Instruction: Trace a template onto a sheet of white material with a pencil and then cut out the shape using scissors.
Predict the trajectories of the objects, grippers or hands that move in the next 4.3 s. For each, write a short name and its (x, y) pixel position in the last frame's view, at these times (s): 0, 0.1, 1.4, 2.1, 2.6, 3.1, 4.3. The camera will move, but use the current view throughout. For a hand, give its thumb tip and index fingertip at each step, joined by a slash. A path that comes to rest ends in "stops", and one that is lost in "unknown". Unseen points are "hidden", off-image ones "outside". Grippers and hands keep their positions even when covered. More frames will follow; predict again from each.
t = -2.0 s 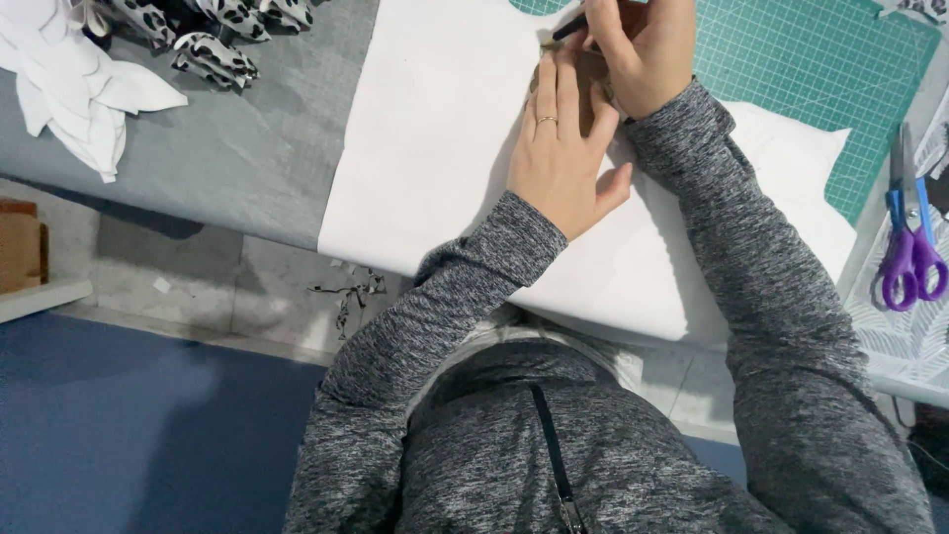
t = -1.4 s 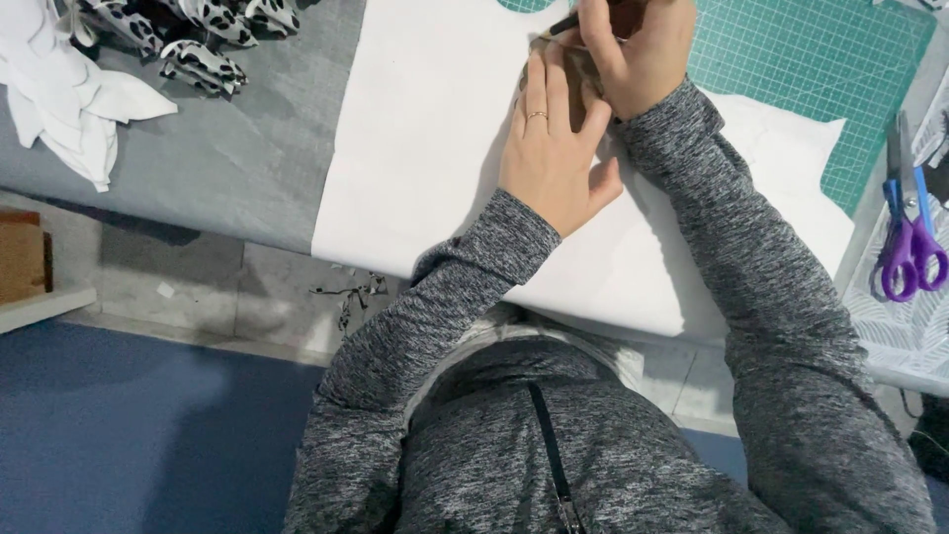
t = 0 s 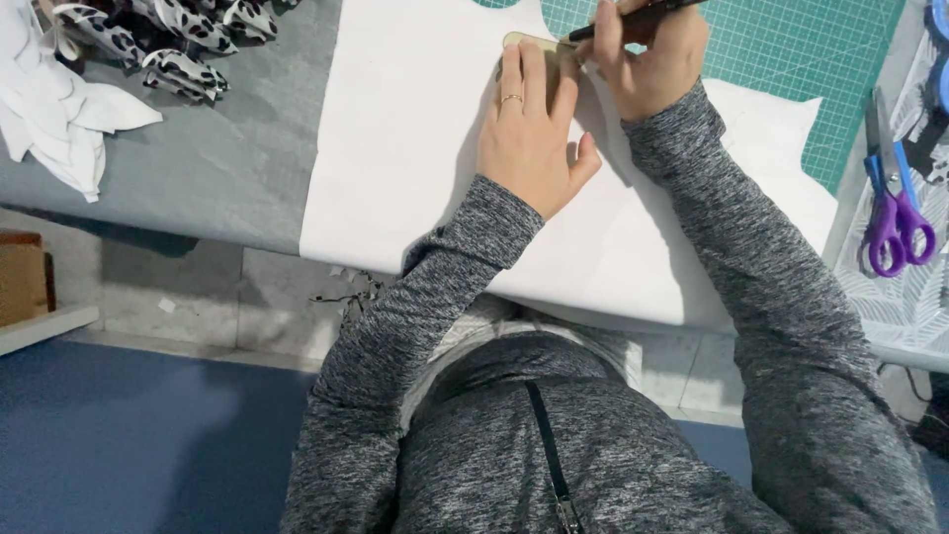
black pencil: (641, 15) (617, 12) (658, 25) (672, 24) (655, 21) (639, 18) (645, 14)
left hand: (583, 138)/(563, 52) (580, 138)/(562, 55) (579, 133)/(565, 54) (574, 130)/(565, 50) (551, 81)/(562, 51) (561, 94)/(569, 49) (562, 97)/(570, 51)
right hand: (605, 6)/(626, 2) (636, 4)/outside (615, 22)/(632, 33) (627, 16)/(638, 34) outside (613, 26)/(628, 30) (612, 17)/(630, 18)

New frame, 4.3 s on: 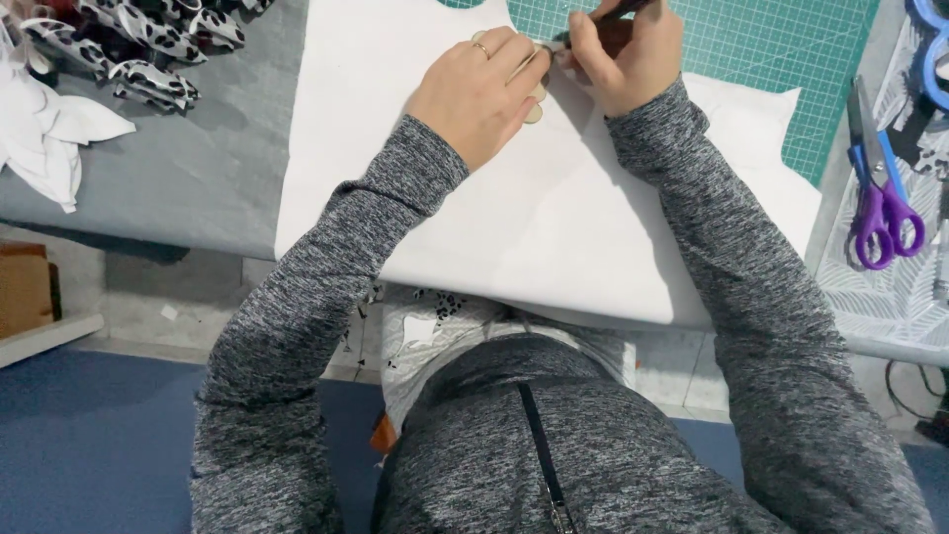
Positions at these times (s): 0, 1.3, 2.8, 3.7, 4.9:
black pencil: (615, 12) (686, 34) (697, 29) (687, 38) (679, 35)
left hand: (535, 100)/(539, 53) (536, 99)/(542, 64) (515, 113)/(546, 82) (513, 114)/(548, 88) (506, 122)/(535, 104)
right hand: (582, 16)/(600, 16) (583, 42)/(616, 41) (588, 52)/(617, 52) (585, 64)/(614, 62) (572, 66)/(603, 64)

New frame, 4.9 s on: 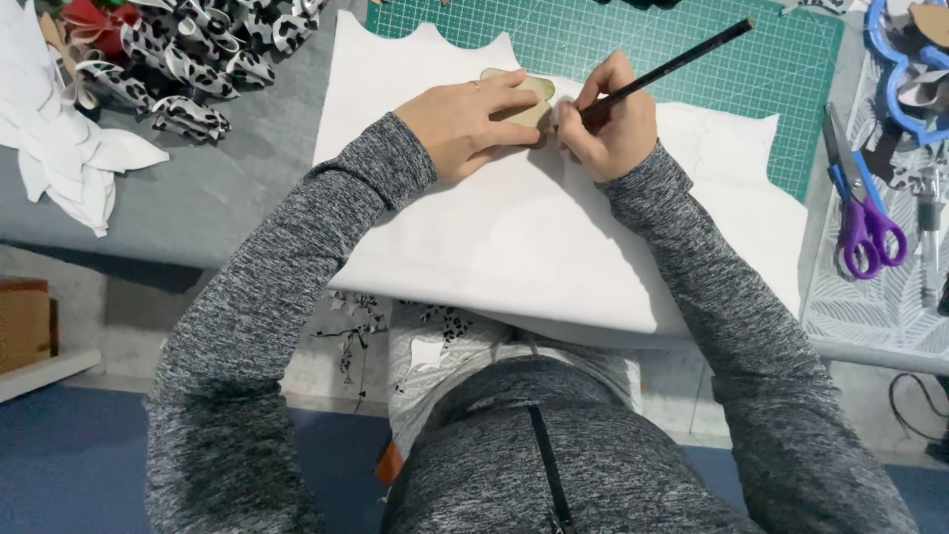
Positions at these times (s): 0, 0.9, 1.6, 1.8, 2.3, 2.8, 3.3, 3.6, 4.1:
black pencil: (660, 73) (642, 83) (702, 64) (667, 7) (510, 36) (512, 41) (499, 39) (491, 40) (492, 28)
left hand: (504, 151)/(531, 135) (508, 141)/(528, 132) (516, 147)/(530, 136) (532, 182)/(525, 145) (557, 203)/(523, 147) stops
right hand: (564, 101)/(592, 99) (548, 124)/(575, 114) (590, 75)/(628, 63) (587, 41)/(606, 17) (495, 110)/(501, 72) (502, 116)/(504, 80) (488, 118)/(493, 76) (481, 121)/(484, 76) (471, 114)/(479, 71)

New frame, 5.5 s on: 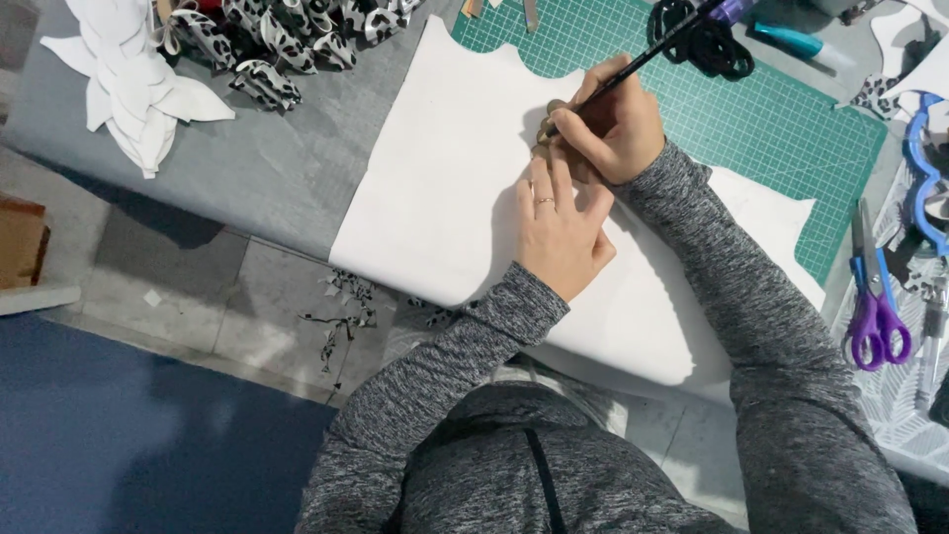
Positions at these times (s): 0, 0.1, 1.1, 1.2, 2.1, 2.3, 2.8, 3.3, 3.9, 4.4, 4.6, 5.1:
black pencil: (638, 64) (638, 64) (644, 64) (645, 64) (653, 62) (655, 60) (658, 57) (869, 96) (794, 418) (645, 410) (802, 360) hidden
beige scalloped template: (564, 144) (564, 144) (564, 144) (564, 144) (564, 144) (564, 144) (564, 144) (593, 138) (674, 258) (669, 406) (868, 343) hidden
left hand: (591, 225)/(591, 172) (591, 225)/(591, 174) (597, 229)/(571, 150) (595, 229)/(572, 150) (584, 215)/(578, 157) (583, 215)/(581, 166) (584, 211)/(579, 169) (568, 159)/(567, 90) (585, 244)/(594, 224) (563, 382)/(568, 366) (529, 366)/(535, 352) (491, 379)/(496, 363)
right hand: (561, 117)/(586, 93) (561, 115)/(586, 93) (570, 103)/(594, 85) (568, 104)/(593, 85) (576, 91)/(604, 75) (575, 90)/(607, 74) (575, 81)/(605, 69) (761, 104)/(799, 94) (792, 366)/(787, 359) (616, 383)/(614, 362) (782, 319)/(797, 296) (935, 181)/outside

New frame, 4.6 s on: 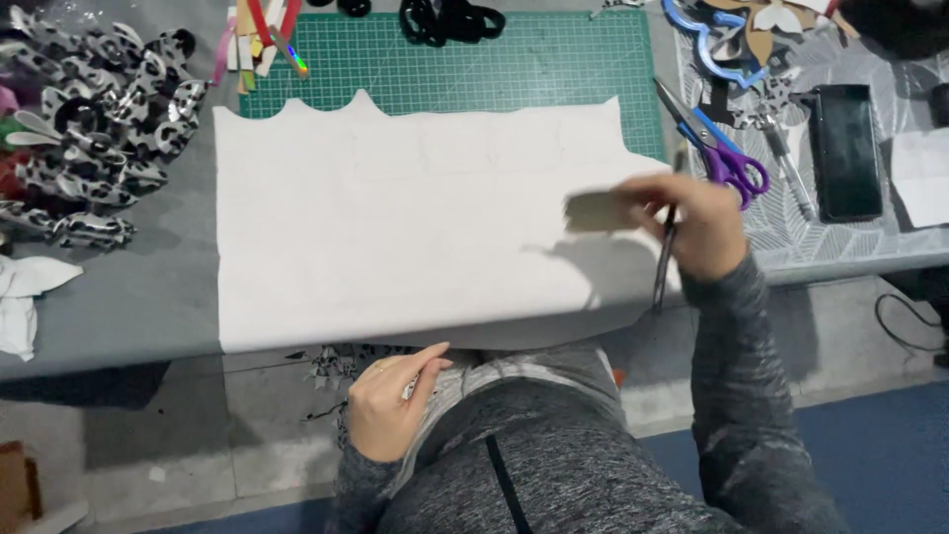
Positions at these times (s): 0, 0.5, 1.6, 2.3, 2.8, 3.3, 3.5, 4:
black pencil: (669, 230) hidden outside (700, 87) stops
purple-handled scissors: (715, 148) (715, 148) (715, 148) (728, 139) (725, 140) (727, 139) (721, 143) (608, 78)
left hand: (439, 361)/(442, 345) (425, 387)/(425, 371) (598, 413)/(604, 407) (304, 380)/(300, 380) (307, 290)/(222, 268) (304, 286)/(236, 278) (303, 283)/(238, 276) (246, 265)/(223, 274)
right hand: (630, 205)/(628, 180) (700, 20)/outside outside (734, 162)/(740, 135) (757, 156)/(740, 136) (749, 177)/(749, 127) (747, 183)/(757, 131) (601, 127)/(610, 87)

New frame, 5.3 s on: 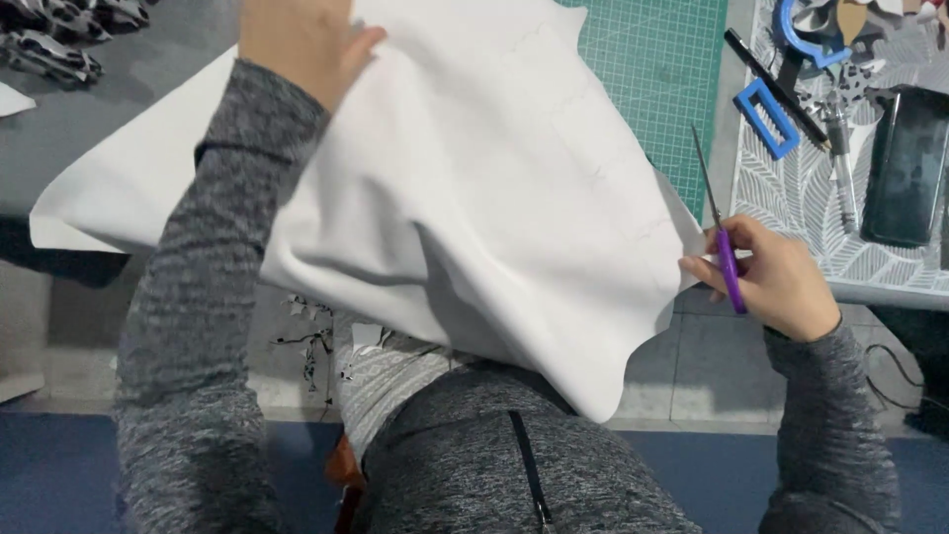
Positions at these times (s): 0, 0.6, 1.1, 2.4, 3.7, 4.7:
white sheet of material: (430, 193) (404, 176) (390, 174) (385, 180) (361, 179) (351, 184)
purple-handled scissors: (721, 233) (712, 196) (708, 175) (806, 320) (760, 260) (724, 242)
right hand: (688, 269)/(715, 248) (688, 241)/(708, 215) (684, 223)/(700, 197) (813, 382)/(802, 335) (771, 312)/(770, 234) (760, 304)/(736, 221)

